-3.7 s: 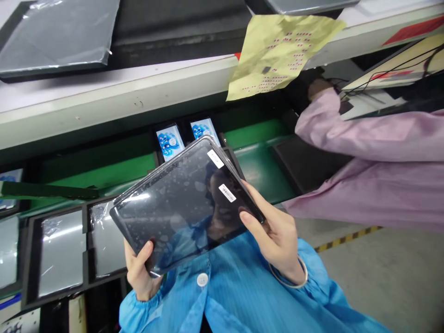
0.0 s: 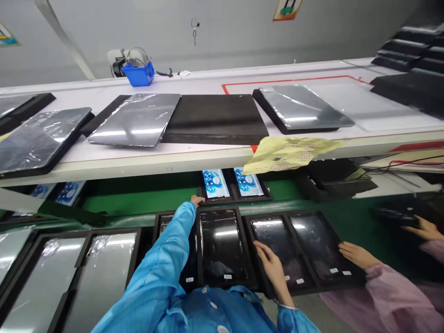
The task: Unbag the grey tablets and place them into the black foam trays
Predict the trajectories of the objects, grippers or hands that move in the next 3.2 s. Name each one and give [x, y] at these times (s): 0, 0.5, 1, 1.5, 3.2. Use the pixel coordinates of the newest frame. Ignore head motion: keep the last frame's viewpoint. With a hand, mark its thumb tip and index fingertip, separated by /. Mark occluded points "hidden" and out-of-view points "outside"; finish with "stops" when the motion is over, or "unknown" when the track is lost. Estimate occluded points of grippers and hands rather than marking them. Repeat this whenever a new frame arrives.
grey tablet in clear film: [279, 252] [323, 253] [323, 253] [323, 253] hidden
black foam tray: [300, 250] [344, 251] [344, 251] [344, 251] hidden
black foam tray: hidden [224, 196] [204, 247] [200, 245] [200, 245]
grey tablet with lit screen: [215, 183] [207, 191] [178, 247] [174, 245] [174, 242]
grey tablet with lit screen: [248, 182] [241, 189] [229, 242] [226, 241] [238, 279]
right hand: [257, 247]/[254, 244] [280, 214]/[259, 210] [261, 265]/[260, 258] [206, 243]/[220, 217] [236, 297]/[245, 277]

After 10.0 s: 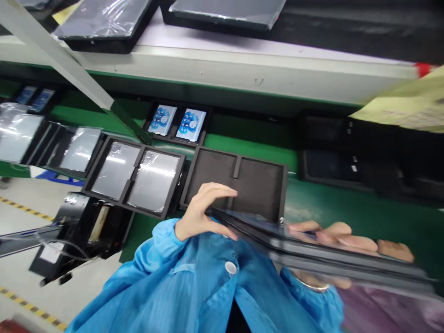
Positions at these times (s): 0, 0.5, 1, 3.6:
grey tablet with lit screen: [305, 242] [327, 242] [278, 235] [285, 227]
grey tablet with lit screen: [305, 261] [326, 265] [288, 276] [284, 261]
left hand: [241, 244]/[238, 202] [226, 221]/[227, 204] [225, 198]/[222, 192] [259, 266]/[244, 214]
right hand: [351, 263]/[339, 244] [347, 227]/[332, 224] unknown

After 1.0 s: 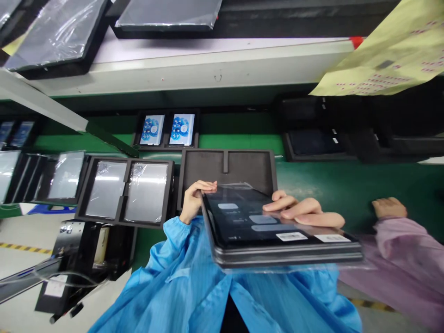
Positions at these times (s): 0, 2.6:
grey tablet with lit screen: [267, 222] [256, 214]
grey tablet with lit screen: [281, 259] [257, 246]
left hand: [212, 197]/[211, 191] [236, 257]/[221, 210]

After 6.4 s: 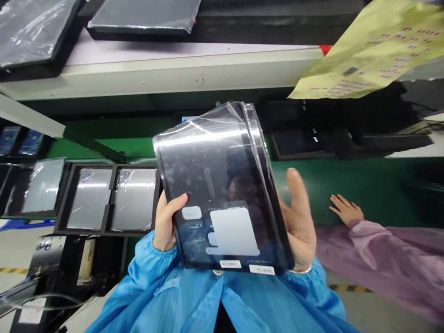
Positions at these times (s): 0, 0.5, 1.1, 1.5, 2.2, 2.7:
grey tablet with lit screen: [219, 194] [213, 194] [215, 195] [211, 197] [216, 194] [188, 184]
grey tablet with lit screen: [264, 180] [283, 190] [278, 199] [262, 185] [259, 184] [244, 182]
left hand: [189, 191]/[183, 186] [187, 201]/[176, 180] [187, 197]/[182, 177] [186, 200]/[181, 179] [197, 192]/[189, 174] [182, 178]/[178, 168]
right hand: [273, 222]/[296, 173] [274, 230]/[295, 184] [306, 207]/[280, 160] [242, 198]/[266, 150] [246, 180]/[255, 148] [253, 163]/[256, 156]

